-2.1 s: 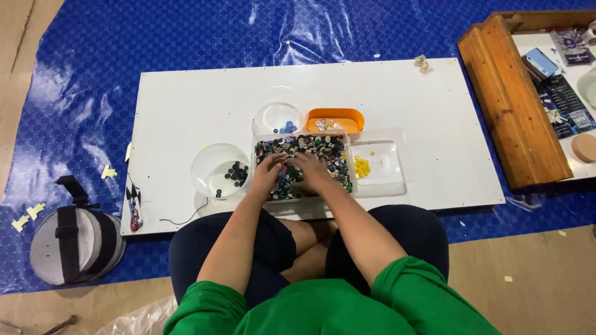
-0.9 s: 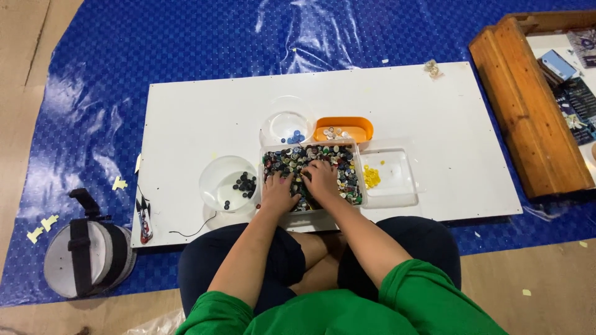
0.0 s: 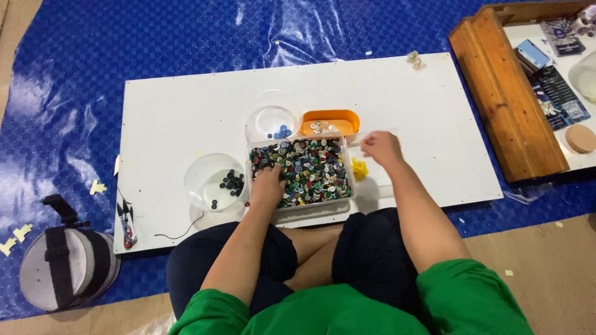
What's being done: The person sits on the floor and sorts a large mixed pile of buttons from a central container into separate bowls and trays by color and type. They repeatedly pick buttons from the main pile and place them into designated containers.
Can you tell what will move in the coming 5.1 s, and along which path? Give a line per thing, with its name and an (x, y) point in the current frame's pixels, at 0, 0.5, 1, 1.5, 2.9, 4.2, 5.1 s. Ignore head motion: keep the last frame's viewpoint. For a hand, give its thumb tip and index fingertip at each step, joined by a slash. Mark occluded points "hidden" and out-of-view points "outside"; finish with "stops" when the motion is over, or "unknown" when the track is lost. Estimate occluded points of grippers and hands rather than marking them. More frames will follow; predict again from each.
small yellow button: (362, 144) (360, 176) hidden hidden hidden hidden hidden
left hand: (284, 183)/(280, 174) (286, 185)/(289, 174) (295, 191)/(285, 168) (290, 183)/(288, 174) (286, 177)/(287, 169) (299, 194)/(291, 169) (298, 184)/(281, 162)
right hand: (359, 147)/(362, 146) (360, 172)/(365, 179) (333, 161)/(336, 166) (297, 194)/(291, 170) (301, 187)/(305, 185) (359, 166)/(366, 171) (313, 162)/(330, 145)

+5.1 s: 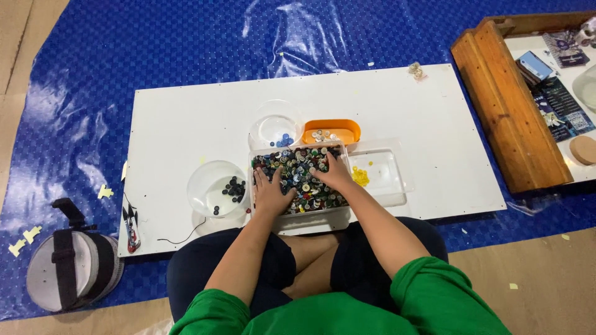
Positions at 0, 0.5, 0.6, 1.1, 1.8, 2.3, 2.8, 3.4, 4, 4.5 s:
left hand: (296, 189)/(280, 168) (296, 194)/(283, 170) (295, 194)/(283, 170) (293, 193)/(288, 176) (295, 193)/(292, 190) (279, 175)/(269, 160) (285, 181)/(280, 164) (284, 186)/(285, 171) (282, 188)/(286, 185) (300, 194)/(294, 169)
right hand: (311, 169)/(328, 151) (303, 183)/(310, 158) (302, 183)/(309, 158) (298, 190)/(290, 175) (327, 180)/(317, 187) (312, 164)/(319, 151) (294, 172)/(298, 159) (292, 178)/(288, 169) (330, 182)/(315, 181) (306, 201)/(305, 174)

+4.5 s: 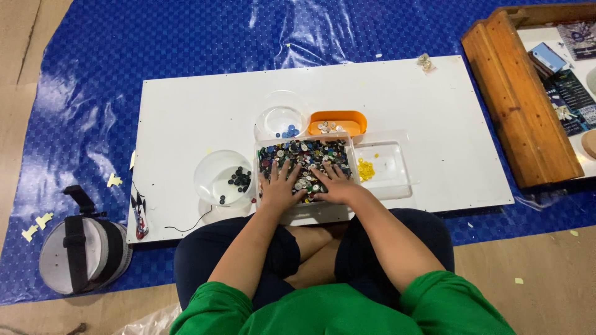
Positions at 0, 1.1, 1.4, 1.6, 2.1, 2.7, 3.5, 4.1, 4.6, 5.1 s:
white button: hidden hidden (327, 162) (331, 153) (332, 134) (338, 146) (340, 133) (341, 131) hidden hidden
left hand: (306, 189)/(300, 164) (305, 189)/(304, 184) (303, 191)/(305, 180) (303, 191)/(302, 185) (304, 190)/(302, 186) (305, 187)/(304, 184) (305, 188)/(304, 185) (305, 187)/(305, 183) (301, 182)/(301, 181) (299, 177)/(301, 172)
right hand: (312, 196)/(312, 169) (326, 185)/(326, 183) (328, 164)/(327, 163) (332, 155)/(332, 151) (334, 135)/(337, 133) (336, 154)/(336, 153) (341, 132)/(339, 130) (346, 133)/(344, 128) (307, 182)/(301, 175) (313, 166)/(310, 163)

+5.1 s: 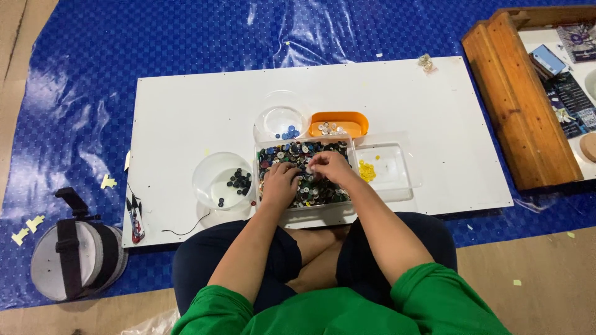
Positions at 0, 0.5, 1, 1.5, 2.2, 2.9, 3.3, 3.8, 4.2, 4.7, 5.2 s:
white button: (309, 167) (335, 140) (338, 133) hidden hidden hidden hidden hidden hidden hidden hidden
white button: hidden hidden hidden hidden hidden hidden (313, 161) (340, 135) (339, 131) (338, 131) hidden
right hand: (312, 166)/(309, 163) (343, 145)/(337, 140) (340, 137)/(340, 129) (342, 142)/(338, 130) (302, 178)/(306, 181) (311, 172)/(313, 176) (313, 161)/(313, 161) (338, 138)/(339, 136) (339, 134)/(339, 132) (338, 138)/(340, 128) (334, 150)/(331, 137)

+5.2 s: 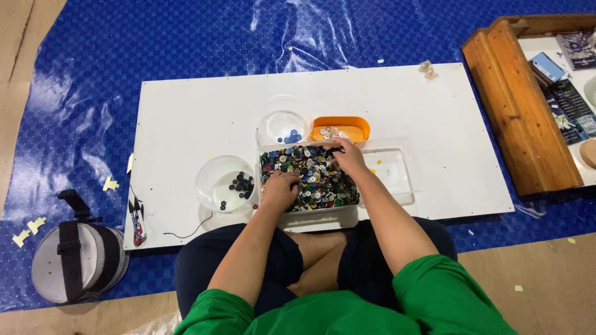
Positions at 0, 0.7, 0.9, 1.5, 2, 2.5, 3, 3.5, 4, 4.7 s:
white button: hidden hidden (315, 173) (341, 145) (357, 124) (357, 123) (352, 130) stops
black button: hidden hidden hidden hidden hidden hidden hidden (300, 176) (289, 173) (251, 182)
left hand: (296, 185)/(299, 183) (300, 190)/(301, 181) (312, 196)/(303, 172) (297, 184)/(302, 175) (301, 169)/(298, 166) (304, 175)/(306, 171) (304, 184)/(302, 178) (299, 178)/(301, 176) (286, 177)/(289, 171) (255, 190)/(256, 186)
right hand: (336, 153)/(332, 140) (316, 181)/(314, 180) (319, 172)/(316, 170) (340, 150)/(340, 146) (360, 127)/(359, 125) (356, 124)/(356, 125) (345, 150)/(344, 149) (327, 176)/(324, 175) (322, 181)/(318, 181) (317, 180)/(313, 181)

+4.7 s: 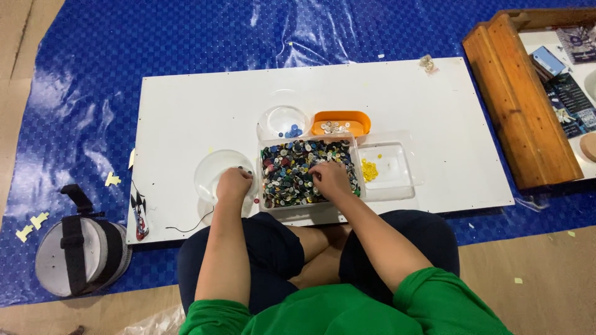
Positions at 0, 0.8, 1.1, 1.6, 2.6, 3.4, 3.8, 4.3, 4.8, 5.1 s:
left hand: (253, 184)/(253, 179) (273, 167)/(276, 164) (303, 178)/(306, 173) (305, 182)/(301, 178) (240, 175)/(240, 175) (241, 171)/(238, 180) (275, 164)/(269, 166) (297, 181)/(298, 172) (280, 176)/(285, 169) (298, 184)/(298, 181)
right hand: (313, 173)/(309, 174) (311, 195)/(310, 190) (306, 196)/(313, 188) (309, 194)/(315, 191) (340, 137)/(343, 137) (341, 133)/(343, 138) (340, 139)/(338, 140) (318, 163)/(315, 159) (302, 174)/(302, 171) (315, 161)/(315, 162)

